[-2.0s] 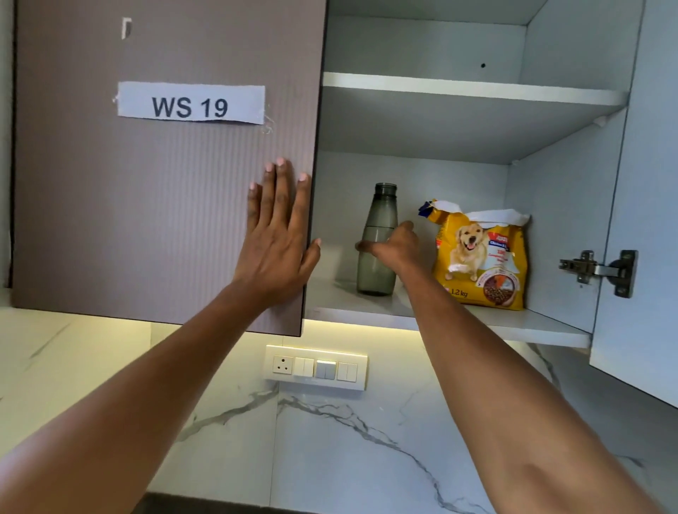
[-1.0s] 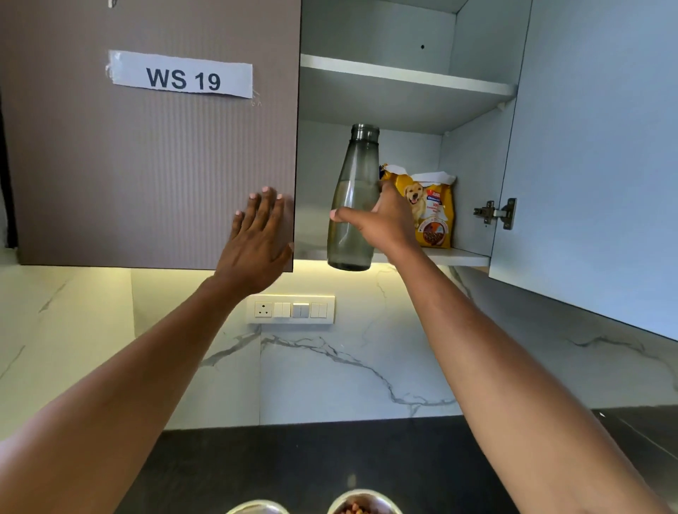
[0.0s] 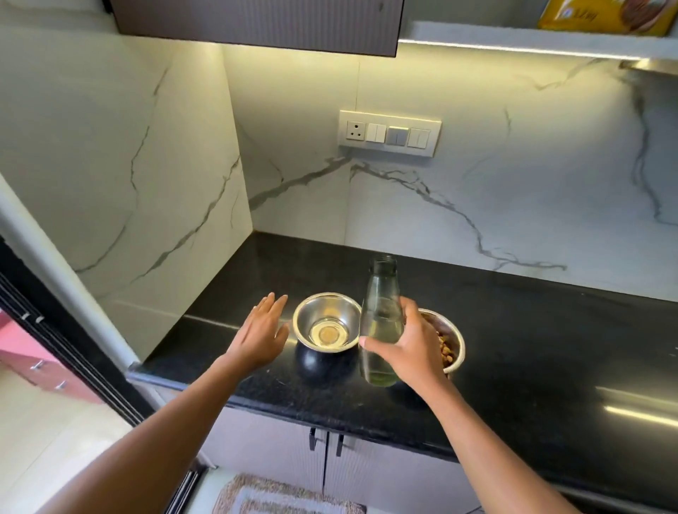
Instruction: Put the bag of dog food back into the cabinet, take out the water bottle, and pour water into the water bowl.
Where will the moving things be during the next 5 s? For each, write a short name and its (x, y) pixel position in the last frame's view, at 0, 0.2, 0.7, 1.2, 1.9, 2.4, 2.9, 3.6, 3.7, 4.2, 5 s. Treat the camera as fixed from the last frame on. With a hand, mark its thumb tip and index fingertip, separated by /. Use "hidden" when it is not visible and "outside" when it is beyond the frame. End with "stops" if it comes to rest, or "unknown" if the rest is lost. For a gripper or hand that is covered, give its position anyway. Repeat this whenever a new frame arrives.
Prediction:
translucent green water bottle: (381, 321) (370, 337) (365, 353) (364, 364) (358, 366) (359, 368) (361, 373) (366, 376) stops
left hand: (288, 325)/(281, 295) (275, 338)/(271, 310) (280, 373)/(293, 326) stops
right hand: (359, 340)/(390, 301) (350, 355)/(378, 316) (345, 369)/(369, 331) (343, 378)/(368, 343) (338, 379)/(359, 357) (338, 382)/(358, 361) (343, 386)/(361, 367) (348, 387)/(365, 367) stops

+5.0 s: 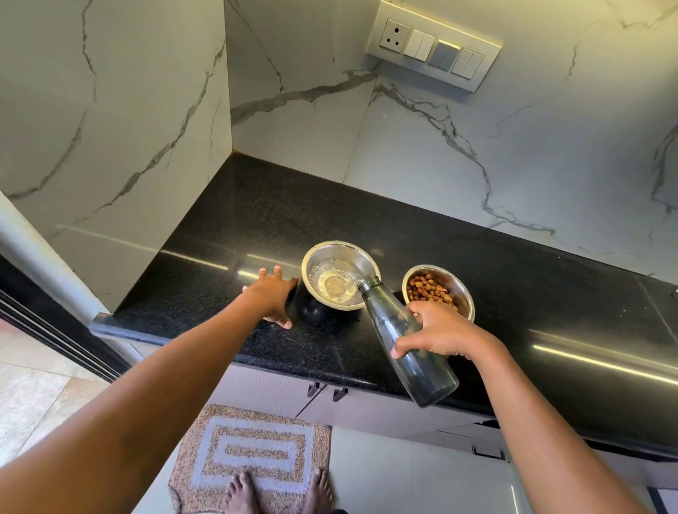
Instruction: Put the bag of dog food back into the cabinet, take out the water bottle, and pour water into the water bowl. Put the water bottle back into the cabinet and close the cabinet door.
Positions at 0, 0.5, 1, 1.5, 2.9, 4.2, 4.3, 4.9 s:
translucent green water bottle: (406, 342) (406, 338) (410, 341) (403, 338) (385, 325) (521, 186) (584, 127) outside
left hand: (287, 328)/(296, 274) (287, 328)/(295, 274) (287, 327)/(295, 274) (287, 328)/(295, 275) (286, 328)/(295, 275) (412, 136)/(420, 96) (462, 66)/(480, 16) outside
right hand: (391, 353)/(396, 327) (390, 349)/(394, 323) (395, 351)/(401, 328) (387, 347)/(392, 325) (368, 340)/(382, 308) (485, 208)/(545, 159) (549, 148)/(610, 95) outside

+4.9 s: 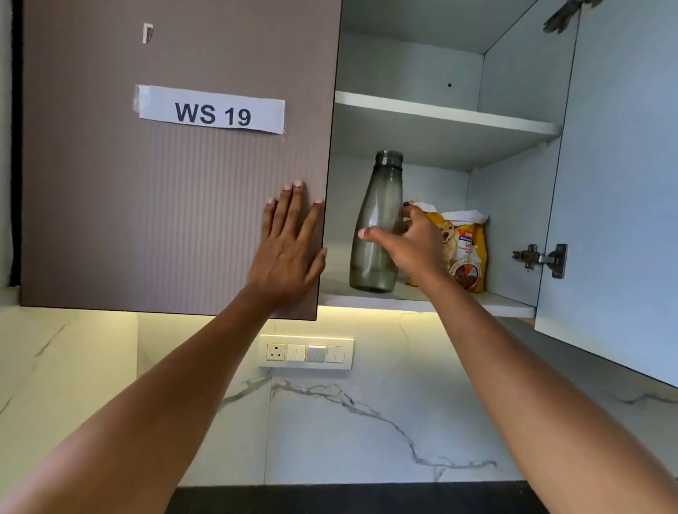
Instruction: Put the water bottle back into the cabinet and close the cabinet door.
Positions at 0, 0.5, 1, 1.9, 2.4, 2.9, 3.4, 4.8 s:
translucent green water bottle: (378, 224) (357, 230) (360, 235) (363, 235) (363, 235) (363, 235) (363, 235) hidden
brown cabinet door with instruction sheet: (618, 185) (618, 185) (618, 185) (618, 185) (618, 185) outside outside (465, 176)
left hand: (325, 247)/(316, 199) (325, 247)/(313, 200) (323, 246)/(312, 200) (321, 286)/(316, 237) (435, 448)/(427, 376) outside/(586, 416) (483, 476)/(476, 385) (289, 316)/(281, 247)
right hand: (361, 229)/(389, 213) (342, 233)/(370, 221) (343, 240)/(373, 227) (460, 397)/(483, 360) outside outside outside (330, 323)/(344, 276)

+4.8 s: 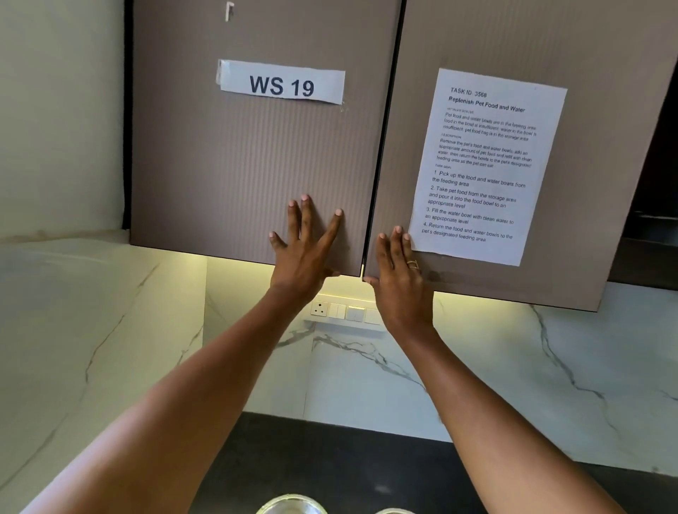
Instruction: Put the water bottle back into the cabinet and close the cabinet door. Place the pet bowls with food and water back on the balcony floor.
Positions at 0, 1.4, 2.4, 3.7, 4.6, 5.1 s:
brown cabinet door with instruction sheet: (519, 148) (491, 249) hidden hidden hidden hidden
steel water bowl: (291, 507) (291, 507) outside outside outside hidden
steel bowl of kibble: (394, 511) (394, 511) outside outside outside outside
left hand: (337, 273)/(333, 210) (285, 475)/(279, 436) outside outside unknown
right hand: (372, 281)/(388, 240) (407, 490)/(408, 452) outside outside outside outside

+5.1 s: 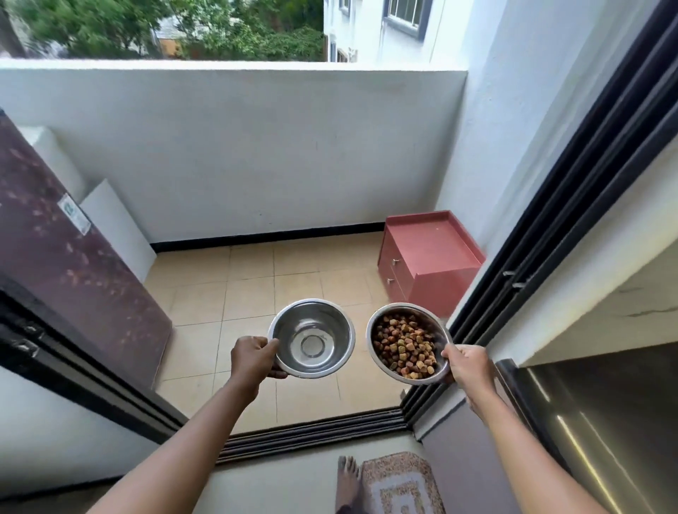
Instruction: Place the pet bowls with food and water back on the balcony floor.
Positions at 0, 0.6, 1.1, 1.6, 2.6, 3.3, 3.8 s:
steel water bowl: (311, 338) (289, 255) (285, 220) (282, 206) (299, 257) (302, 274) (302, 276)
steel bowl of kibble: (409, 343) (367, 252) (348, 224) (337, 205) (335, 255) (334, 272) (333, 274)
left hand: (276, 350)/(279, 361) (262, 268)/(264, 276) (262, 226)/(262, 234) (260, 208)/(261, 213) (289, 256)/(291, 255) (292, 275)/(294, 274) (293, 278)/(295, 276)
right hand: (446, 353)/(450, 370) (393, 252)/(397, 263) (370, 225)/(369, 231) (354, 208)/(349, 208) (346, 255)/(343, 253) (343, 272)/(341, 273) (342, 274)/(340, 273)

